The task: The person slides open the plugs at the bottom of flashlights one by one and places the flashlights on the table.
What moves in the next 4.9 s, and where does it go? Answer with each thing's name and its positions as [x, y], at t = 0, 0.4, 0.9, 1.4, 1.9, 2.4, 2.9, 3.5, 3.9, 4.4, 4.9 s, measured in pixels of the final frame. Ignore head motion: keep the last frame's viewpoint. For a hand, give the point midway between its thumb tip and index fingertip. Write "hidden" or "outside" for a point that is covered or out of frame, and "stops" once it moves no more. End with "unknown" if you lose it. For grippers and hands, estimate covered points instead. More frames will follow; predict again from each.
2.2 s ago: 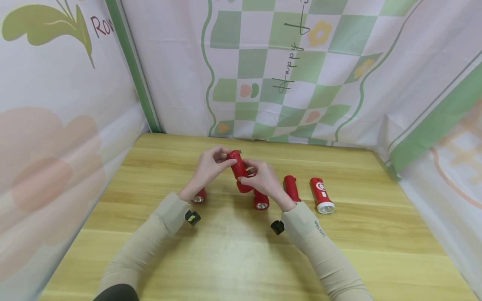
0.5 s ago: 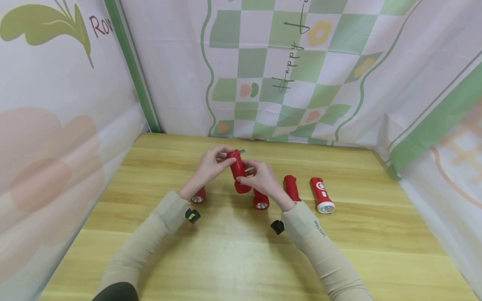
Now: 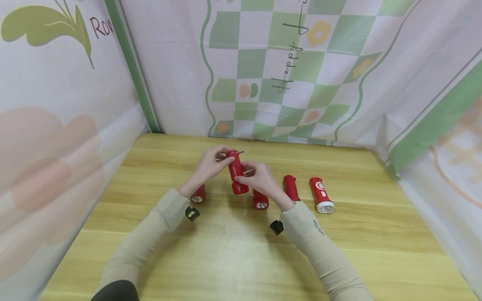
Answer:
red flashlight: [236, 172] [236, 173] [235, 175] [233, 178] [232, 181] [230, 184] stops
left hand: [244, 155] [243, 155] [243, 157] [243, 160] [242, 164] [240, 166] [240, 168] stops
right hand: [246, 172] [244, 173] [245, 175] [243, 177] [242, 179] [240, 182] stops

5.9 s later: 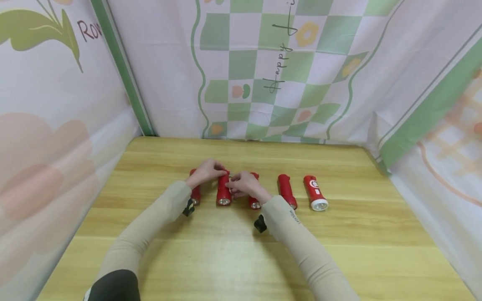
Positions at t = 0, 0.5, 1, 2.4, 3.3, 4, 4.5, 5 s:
left hand: [236, 172] [236, 172] [236, 172] [248, 165] [259, 172] stops
right hand: [239, 183] [242, 179] [247, 177] [267, 177] [270, 186] [265, 192] stops

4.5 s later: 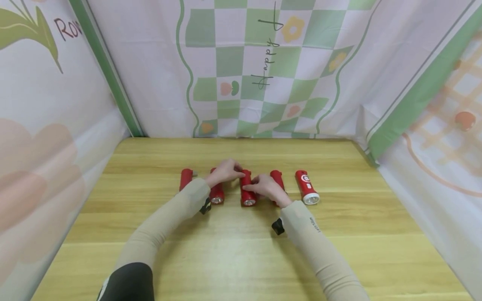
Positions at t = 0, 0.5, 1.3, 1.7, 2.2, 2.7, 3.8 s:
red flashlight: [247, 187] [246, 187] [247, 184] [248, 183] [249, 180] [250, 178] [251, 176]
left hand: [254, 173] [253, 172] [252, 168] [251, 168] [251, 165] [251, 163] [250, 159]
right hand: [256, 189] [256, 188] [257, 183] [257, 181] [258, 179] [259, 176] [259, 174]

